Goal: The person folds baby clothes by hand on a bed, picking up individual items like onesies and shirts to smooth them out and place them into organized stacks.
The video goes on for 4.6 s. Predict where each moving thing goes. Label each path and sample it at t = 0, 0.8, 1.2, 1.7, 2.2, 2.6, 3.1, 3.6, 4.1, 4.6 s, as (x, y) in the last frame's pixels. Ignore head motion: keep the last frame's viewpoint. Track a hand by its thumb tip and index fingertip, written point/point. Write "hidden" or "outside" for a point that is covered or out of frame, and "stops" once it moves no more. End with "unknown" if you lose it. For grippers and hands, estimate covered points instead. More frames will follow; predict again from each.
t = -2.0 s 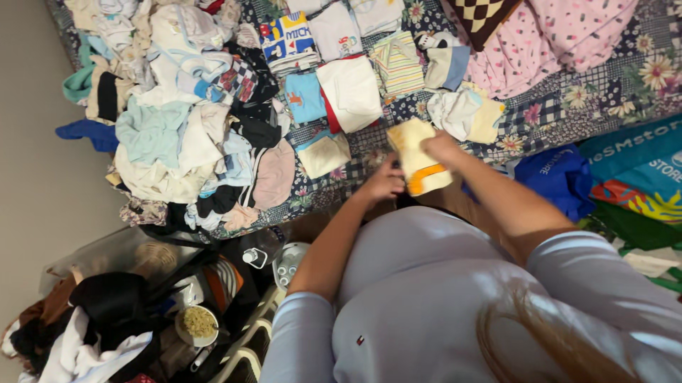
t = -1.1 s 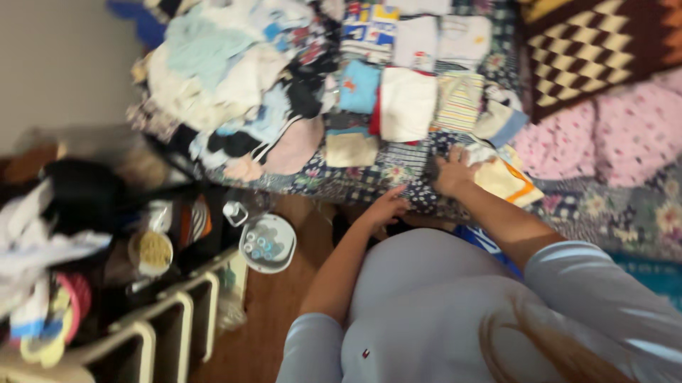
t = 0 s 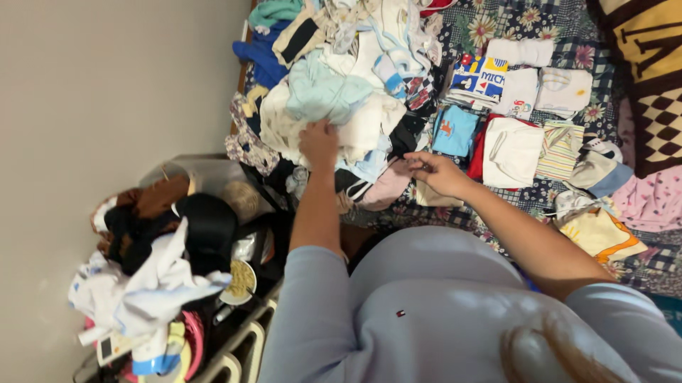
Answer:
pale mint baby onesie: (323, 89) (345, 123) (349, 147) (444, 169) (426, 159) (452, 164) (422, 161) (421, 178) (412, 219) (401, 216)
left hand: (331, 128)/(324, 117) (329, 79)/(335, 84) (246, 121)/(256, 139) (404, 152)/(399, 133) (391, 177)/(387, 144) (400, 188)/(401, 170) (384, 165)/(388, 162) (398, 180)/(404, 177) (408, 192)/(413, 192) (393, 228)/(396, 227)
right hand: (414, 174)/(405, 157) (353, 125)/(349, 84) (394, 106)/(385, 106) (456, 176)/(409, 153) (464, 124)/(457, 116) (475, 127)/(469, 124) (483, 104)/(477, 103) (480, 113)/(478, 105) (450, 188)/(417, 156) (437, 155)/(418, 158)

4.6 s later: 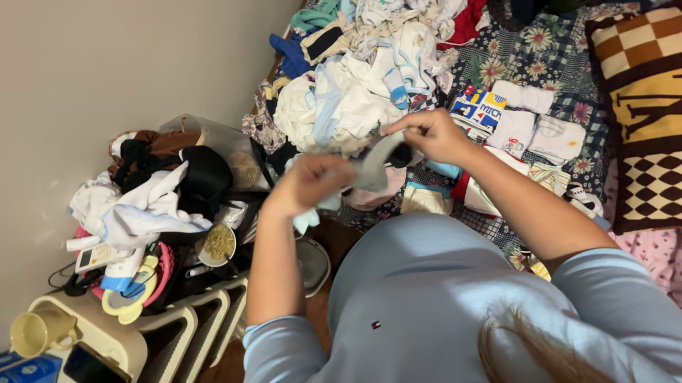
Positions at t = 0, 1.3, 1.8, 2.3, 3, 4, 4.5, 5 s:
pale mint baby onesie: (362, 172) (388, 157) (388, 135) (380, 126) (402, 120) (416, 99) (410, 96) (398, 105)
left hand: (348, 169)/(352, 173) (382, 168)/(371, 161) (357, 136)/(355, 141) (361, 134)/(344, 129) (340, 111)/(385, 117) (373, 101)/(374, 84) (376, 100)/(356, 69) (363, 137)/(368, 128)
right hand: (410, 137)/(392, 135) (387, 143)/(372, 125) (416, 111)/(399, 99) (418, 102)/(408, 99) (437, 57)/(424, 54) (438, 43)/(434, 38) (433, 42)/(431, 26) (427, 64)/(406, 39)

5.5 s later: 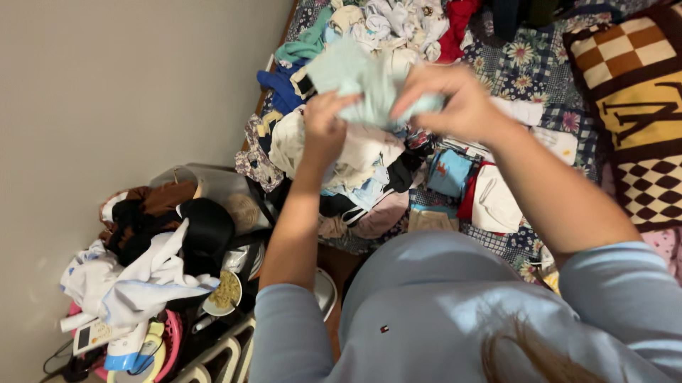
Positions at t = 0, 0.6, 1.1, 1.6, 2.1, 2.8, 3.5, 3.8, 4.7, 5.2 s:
pale mint baby onesie: (364, 83) (373, 127) (375, 134) (373, 135) (373, 133) (370, 130) (375, 127) (374, 129) (418, 163) (506, 223)
left hand: (340, 119)/(355, 94) (374, 175)/(374, 168) (374, 151)/(366, 148) (366, 149)/(357, 143) (370, 159)/(373, 151) (370, 154)/(357, 145) (365, 124)/(357, 130) (366, 126)/(341, 123) (385, 163)/(410, 141) (479, 189)/(502, 186)
right hand: (417, 121)/(403, 114) (406, 155)/(390, 151) (386, 142)/(396, 127) (387, 148)/(394, 131) (386, 142)/(391, 128) (383, 168)/(377, 156) (387, 124)/(386, 121) (382, 119)/(396, 115) (443, 174)/(439, 153) (525, 237)/(541, 209)

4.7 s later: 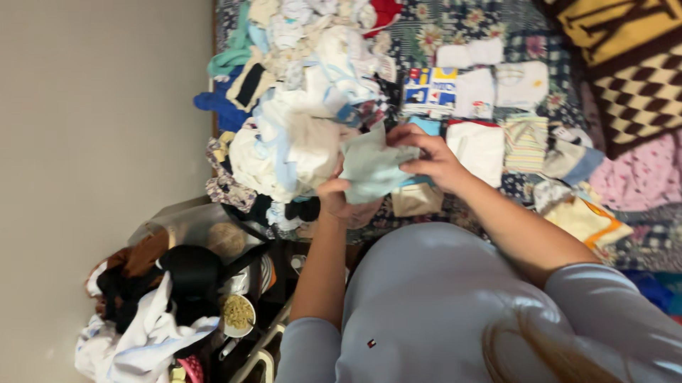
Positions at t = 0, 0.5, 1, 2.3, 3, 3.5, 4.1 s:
pale mint baby onesie: (375, 167) (482, 203) (520, 206) (516, 200) (499, 213) (497, 214) (474, 216)
left hand: (342, 180)/(361, 144) (445, 173)/(472, 158) (480, 188)/(496, 162) (490, 197)/(487, 176) (470, 191)/(484, 192) (494, 215)/(494, 209) (471, 219)/(469, 214)
right hand: (404, 170)/(392, 151) (502, 219)/(510, 186) (545, 198)/(535, 183) (541, 176)/(526, 163) (513, 194)/(503, 181) (530, 162)/(533, 153) (535, 139)/(521, 144)

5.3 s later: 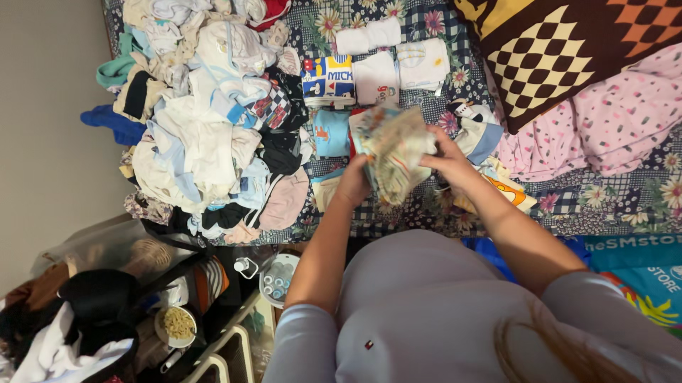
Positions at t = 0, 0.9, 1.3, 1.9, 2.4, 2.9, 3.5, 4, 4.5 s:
folded clothes stack with striped top: (396, 151) (430, 127) (421, 123) (422, 115) (419, 108) stops
white bear-print shirt with blue sleeves: (197, 149) (197, 149) (197, 149) (197, 149) (197, 149) (225, 154) (181, 133) (185, 109) (199, 125)
left hand: (368, 155)/(381, 148) (413, 144)/(392, 127) (387, 176)/(382, 168) (378, 181)/(379, 175) (349, 193)/(350, 186) (262, 179)/(259, 171) (192, 160)/(192, 159) (138, 144)/(90, 117) (182, 150)/(117, 123)
right hand: (415, 159)/(414, 134) (441, 124)/(443, 98) (433, 123)/(441, 93) (438, 118)/(446, 114) (412, 140)/(419, 118) (271, 178)/(251, 158) (183, 157)/(186, 151) (129, 106)/(139, 113) (104, 164)/(111, 149)

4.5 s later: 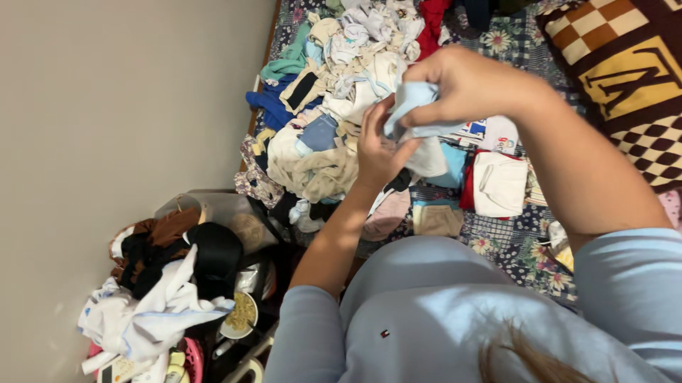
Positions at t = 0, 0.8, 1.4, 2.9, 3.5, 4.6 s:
white bear-print shirt with blue sleeves: (419, 126) (442, 101) (474, 78) (462, 89) (485, 116) (431, 164)
left hand: (422, 139)/(389, 101) (430, 132)/(432, 104) (388, 71)/(391, 72) (425, 63)/(424, 61) (504, 193)/(503, 187) (452, 128)/(452, 129)
right hand: (412, 125)/(415, 116) (468, 72)/(469, 79) (532, 13)/(528, 29) (561, 32)/(552, 35) (534, 78)/(516, 71) (482, 175)/(471, 168)

